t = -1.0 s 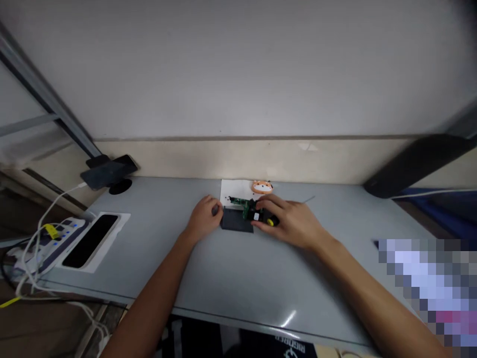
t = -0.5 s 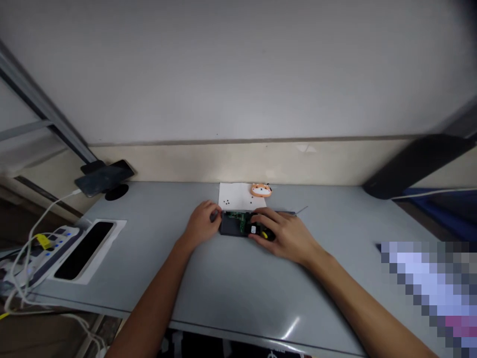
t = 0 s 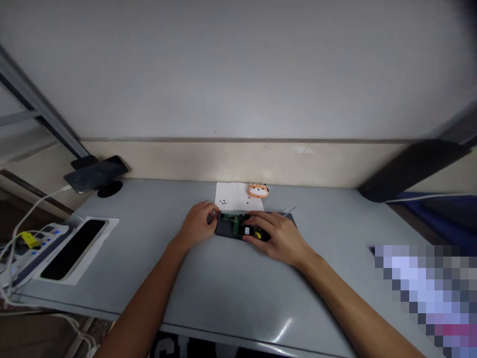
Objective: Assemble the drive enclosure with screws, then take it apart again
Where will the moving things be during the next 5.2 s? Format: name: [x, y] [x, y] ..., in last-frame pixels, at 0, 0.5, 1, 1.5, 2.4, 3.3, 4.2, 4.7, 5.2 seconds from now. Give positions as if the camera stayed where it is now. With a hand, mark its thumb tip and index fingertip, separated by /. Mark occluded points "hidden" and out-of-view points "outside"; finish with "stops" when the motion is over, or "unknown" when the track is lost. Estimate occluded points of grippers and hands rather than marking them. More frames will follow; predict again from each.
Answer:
dark enclosure base tray: [230, 227] [231, 227] [231, 228] [238, 232] [237, 229] stops
black and yellow screwdriver: [262, 234] [261, 233] [258, 228] [296, 217] [275, 203] [292, 209] [286, 220] [277, 208] [270, 203]
left hand: [213, 216]/[219, 215] [214, 219]/[219, 218] [210, 217]/[218, 216] [248, 243]/[255, 218] [243, 238]/[253, 218] [245, 236]/[254, 220] [244, 225]/[249, 226] [243, 222]/[244, 223] [246, 233]/[249, 213]
right hand: [247, 235]/[246, 224] [247, 238]/[245, 227] [247, 237]/[244, 214] [316, 207]/[294, 207] [283, 198]/[275, 201] [305, 198]/[291, 205] [299, 205]/[286, 216] [285, 200]/[283, 197] [275, 191]/[274, 195]

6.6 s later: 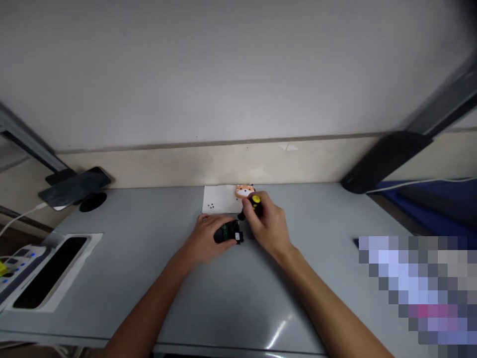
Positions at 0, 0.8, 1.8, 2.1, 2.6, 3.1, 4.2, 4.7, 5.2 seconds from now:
black and yellow screwdriver: [247, 210] [249, 208] [241, 207] [234, 205] [243, 205] [243, 207] [245, 208] [242, 207] [246, 206]
left hand: [234, 242]/[236, 221] [233, 242]/[236, 222] [234, 242]/[235, 223] [234, 241]/[235, 222] [235, 241]/[235, 223] [234, 241]/[235, 223] [234, 242]/[233, 228] [234, 242]/[232, 233] [235, 242]/[232, 232]
right hand: [243, 202]/[246, 203] [247, 200]/[250, 200] [239, 197]/[239, 200] [227, 195]/[229, 200] [253, 184]/[236, 185] [251, 189]/[243, 198] [248, 189]/[246, 202] [251, 188]/[238, 205] [256, 185]/[249, 192]

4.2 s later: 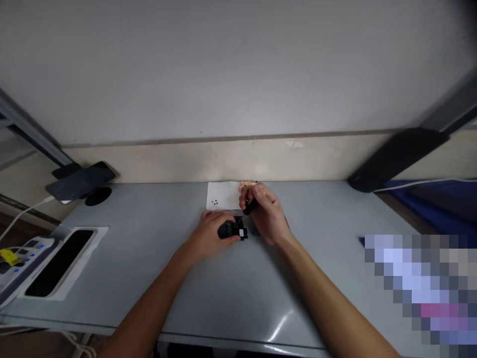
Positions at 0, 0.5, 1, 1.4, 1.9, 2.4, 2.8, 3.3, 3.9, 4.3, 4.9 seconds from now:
black and yellow screwdriver: [251, 205] [248, 204] [252, 203] [255, 205] [250, 203] [248, 205] [251, 202] [263, 187] [253, 191] stops
left hand: [238, 238]/[237, 224] [238, 239]/[236, 230] [239, 238]/[236, 229] [238, 238]/[236, 228] [238, 238]/[236, 228] [238, 237]/[236, 227] [238, 237]/[237, 228] [242, 239]/[241, 230] [221, 213]/[221, 209] stops
right hand: [255, 186]/[252, 199] [258, 185]/[245, 201] [263, 182]/[256, 189] [258, 185]/[258, 194] [253, 189]/[254, 195] [254, 186]/[242, 191] [255, 184]/[251, 191] [266, 181]/[270, 181] [259, 182]/[261, 183] [255, 184]/[257, 186] [258, 181]/[256, 187]

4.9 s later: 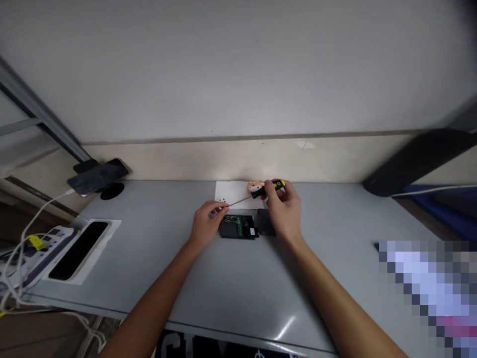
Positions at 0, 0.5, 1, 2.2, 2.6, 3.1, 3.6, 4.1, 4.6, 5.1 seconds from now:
black and yellow screwdriver: [262, 192] [254, 196] [250, 199] [234, 197] [236, 197] [236, 198] [237, 199] [235, 197] [238, 195] [246, 196]
left hand: [227, 209]/[228, 208] [218, 204]/[224, 203] [219, 209]/[226, 208] [224, 213]/[229, 217] stops
right hand: [267, 181]/[265, 186] [257, 188]/[260, 188] [250, 193]/[253, 190] [233, 193]/[233, 192] [234, 193]/[234, 193] [227, 188]/[233, 190] [246, 180]/[240, 187] [241, 178]/[234, 183] [245, 177]/[233, 181] [264, 173]/[248, 180]

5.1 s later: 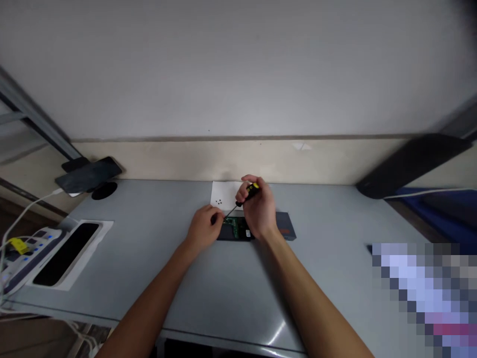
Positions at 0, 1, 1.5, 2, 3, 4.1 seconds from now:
black and yellow screwdriver: [244, 198] [239, 197] [243, 198] [242, 200] [242, 198] [287, 218]
left hand: [220, 214]/[226, 219] [220, 214]/[226, 219] [220, 214]/[226, 219] [220, 214]/[226, 219] [219, 215]/[225, 219] [223, 241]/[227, 210]
right hand: [262, 174]/[246, 181] [251, 178]/[237, 187] [237, 184]/[239, 186] [244, 181]/[241, 193] [243, 181]/[239, 187] [281, 235]/[272, 219]

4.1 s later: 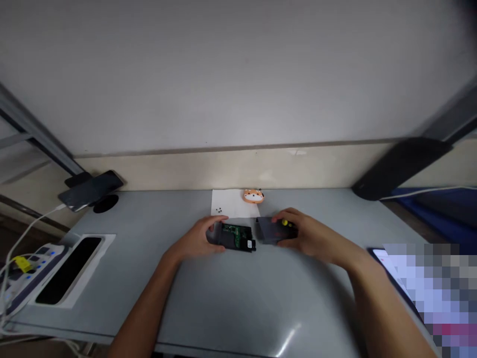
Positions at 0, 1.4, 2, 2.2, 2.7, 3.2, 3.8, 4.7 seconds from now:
dark gray vented enclosure cover: [274, 231] [246, 237] [243, 232] [239, 230] stops
black and yellow screwdriver: [285, 224] [282, 223] [290, 213] [286, 207] [253, 213] [251, 216] [250, 213] [262, 219]
left hand: [224, 250]/[227, 218] [238, 254]/[239, 227] [230, 231]/[233, 226] [226, 225]/[227, 234] [210, 213]/[215, 215] [207, 220]/[214, 215] [212, 219]/[217, 216] [220, 223]/[226, 219]
right hand: [281, 240]/[271, 225] [282, 204]/[270, 208] [305, 191]/[292, 204] [303, 190]/[289, 202] [267, 202]/[256, 210] [259, 206]/[253, 214] [256, 207]/[251, 212] [270, 205]/[265, 216]

